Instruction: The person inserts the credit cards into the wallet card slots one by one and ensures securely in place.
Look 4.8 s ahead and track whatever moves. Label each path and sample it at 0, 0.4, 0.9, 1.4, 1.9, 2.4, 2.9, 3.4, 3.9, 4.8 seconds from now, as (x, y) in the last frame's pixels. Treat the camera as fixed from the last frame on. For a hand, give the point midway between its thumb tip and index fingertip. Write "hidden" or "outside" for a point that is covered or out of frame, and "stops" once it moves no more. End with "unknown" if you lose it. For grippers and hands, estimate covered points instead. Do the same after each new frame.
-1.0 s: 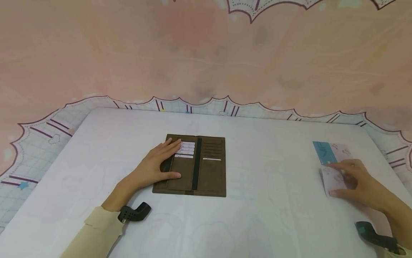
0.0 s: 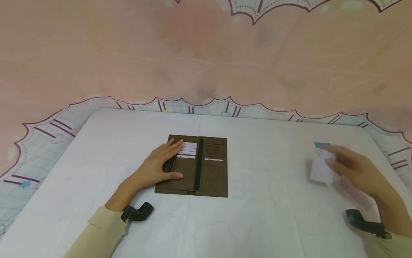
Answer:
pale pink patterned card: (323, 166) (302, 154) (276, 144) (253, 137) (233, 135) (220, 135) (217, 141) (217, 142) (215, 144) (214, 146)
right hand: (319, 154) (298, 143) (274, 133) (251, 126) (232, 125) (219, 125) (215, 131) (216, 134) (214, 136) (212, 140)

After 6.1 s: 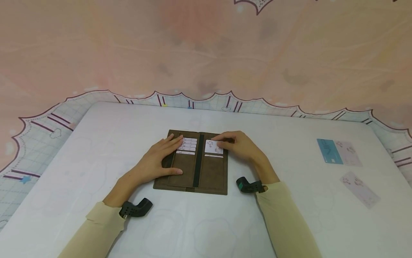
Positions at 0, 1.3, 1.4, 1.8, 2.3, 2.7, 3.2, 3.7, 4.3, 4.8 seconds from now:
right hand: (211, 142) (210, 150) (210, 150) (211, 149) (210, 148) (211, 149) (212, 147) (213, 148) (215, 148) (217, 145)

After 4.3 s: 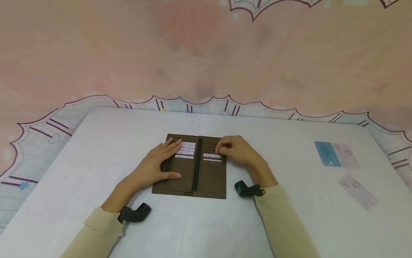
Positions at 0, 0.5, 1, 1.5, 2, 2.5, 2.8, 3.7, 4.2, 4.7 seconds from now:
blue credit card: (328, 154) (328, 154) (328, 154) (328, 154) (327, 154) (323, 154) (321, 155) (315, 151) stops
right hand: (214, 151) (216, 148) (260, 128) (320, 132) (324, 143) (319, 146) (315, 149) (305, 149) (303, 145) (304, 143)

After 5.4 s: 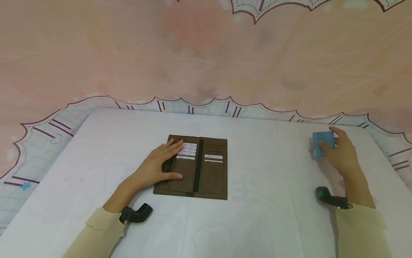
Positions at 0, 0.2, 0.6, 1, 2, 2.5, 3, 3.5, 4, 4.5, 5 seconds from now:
blue credit card: (324, 144) (322, 141) (302, 135) (282, 128) (248, 129) (240, 133) (227, 135) (220, 137) (217, 139) stops
right hand: (322, 133) (319, 130) (299, 124) (279, 116) (243, 119) (234, 123) (226, 125) (219, 127) (216, 128) stops

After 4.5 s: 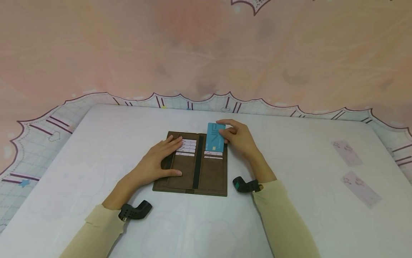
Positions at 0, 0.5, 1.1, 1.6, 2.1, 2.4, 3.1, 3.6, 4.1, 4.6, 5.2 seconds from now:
blue credit card: (216, 138) (216, 138) (215, 139) (215, 140) (215, 141) (214, 142) (214, 143) stops
right hand: (214, 126) (214, 127) (214, 130) (212, 131) (212, 132) (212, 134) (211, 137) (211, 139) (210, 140) stops

